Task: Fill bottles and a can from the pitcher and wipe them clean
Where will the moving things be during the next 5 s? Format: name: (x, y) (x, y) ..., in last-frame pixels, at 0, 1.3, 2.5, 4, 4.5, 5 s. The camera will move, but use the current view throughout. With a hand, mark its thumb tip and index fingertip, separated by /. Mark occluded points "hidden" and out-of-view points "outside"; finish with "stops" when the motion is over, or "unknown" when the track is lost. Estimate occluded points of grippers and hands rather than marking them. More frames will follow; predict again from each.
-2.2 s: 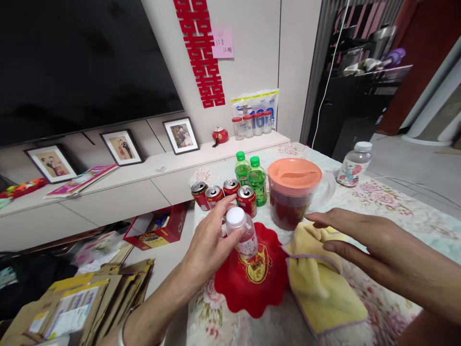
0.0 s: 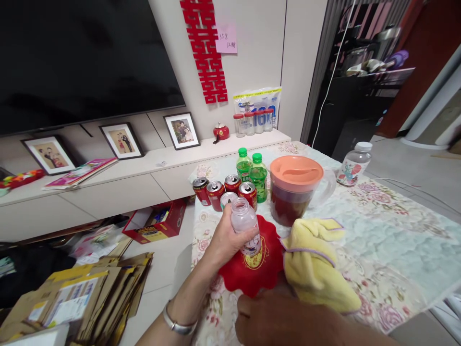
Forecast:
small clear plastic bottle: (246, 226) (248, 226) (250, 216) (245, 219) stops
clear pitcher with orange lid: (294, 190) (294, 190) (288, 188) (274, 204) (267, 206) (264, 205)
left hand: (258, 227)/(244, 208) (259, 232)/(246, 211) (260, 224)/(243, 206) (256, 226)/(234, 209) stops
right hand: (250, 339)/(250, 335) (334, 176)/(333, 172) (330, 179)/(330, 192) (329, 173)/(355, 190) (321, 172)/(349, 190) (320, 167)/(338, 183)

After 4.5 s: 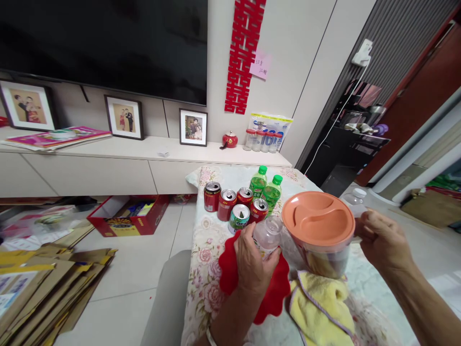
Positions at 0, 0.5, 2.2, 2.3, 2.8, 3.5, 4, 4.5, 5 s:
right hand: (357, 213)/(371, 232) (358, 209)/(362, 224) (354, 202)/(360, 216) stops

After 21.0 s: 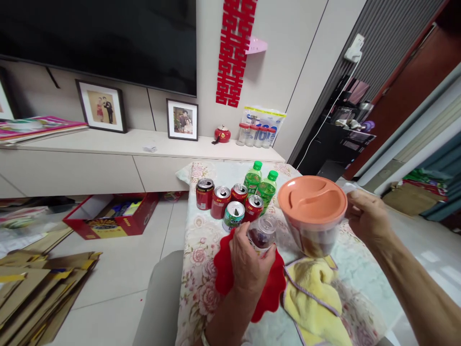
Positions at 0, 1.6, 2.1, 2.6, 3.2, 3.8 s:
white bottle cap: (246, 344) (246, 344) outside (266, 303) (290, 246) (282, 230)

